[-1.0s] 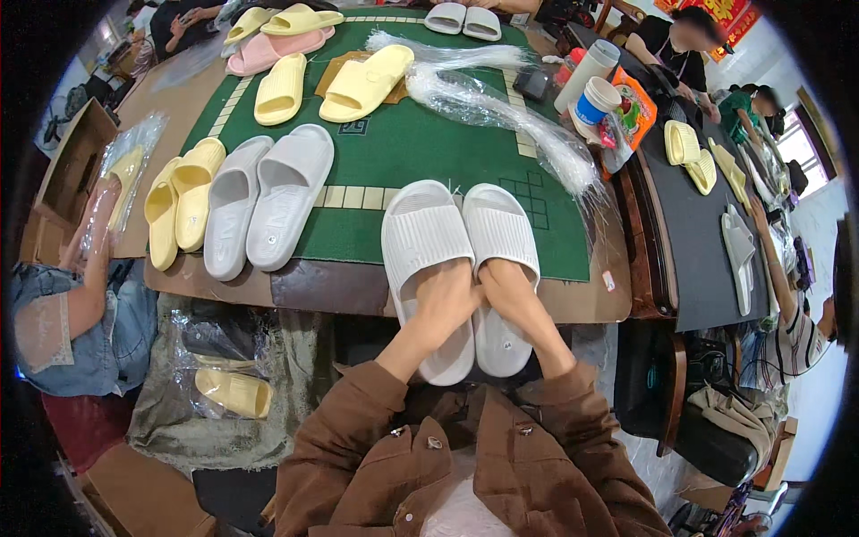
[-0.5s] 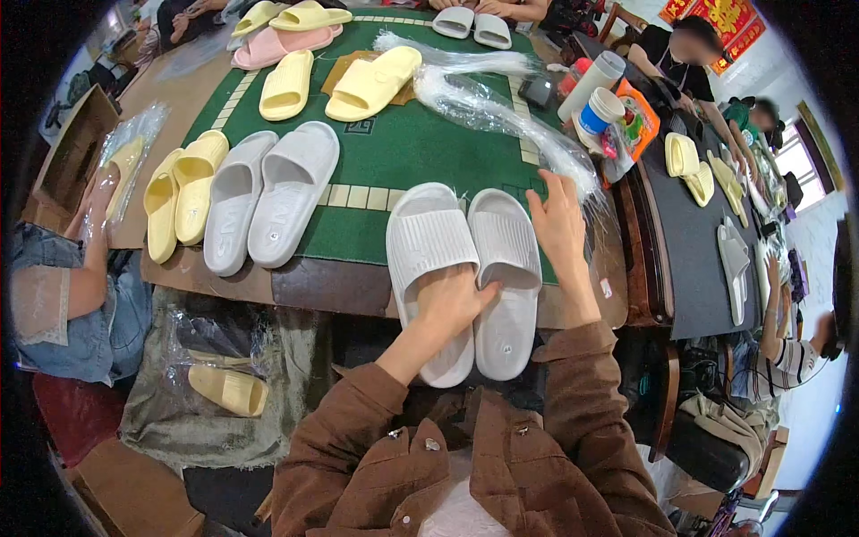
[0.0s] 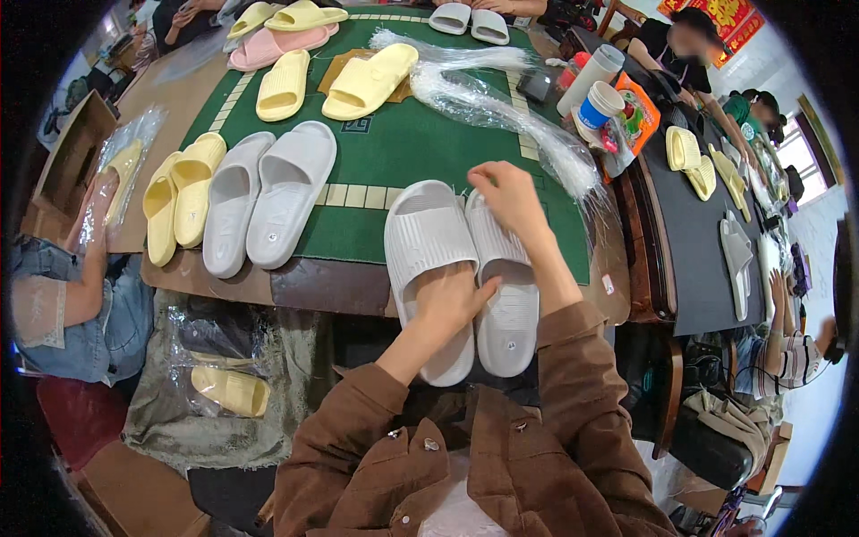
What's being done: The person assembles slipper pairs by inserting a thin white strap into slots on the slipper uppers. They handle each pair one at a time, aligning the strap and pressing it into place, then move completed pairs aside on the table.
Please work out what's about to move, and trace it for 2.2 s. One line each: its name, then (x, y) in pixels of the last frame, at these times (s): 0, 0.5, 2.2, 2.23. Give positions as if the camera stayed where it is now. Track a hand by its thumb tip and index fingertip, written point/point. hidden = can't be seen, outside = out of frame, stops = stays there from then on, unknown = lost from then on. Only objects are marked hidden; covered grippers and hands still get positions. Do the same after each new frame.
thin white plastic strap: (466, 188) (453, 190) (464, 170) (462, 170)
left hand: (499, 283)/(460, 274) (495, 292)/(465, 269) (452, 175)/(451, 180) (451, 174)/(450, 178)

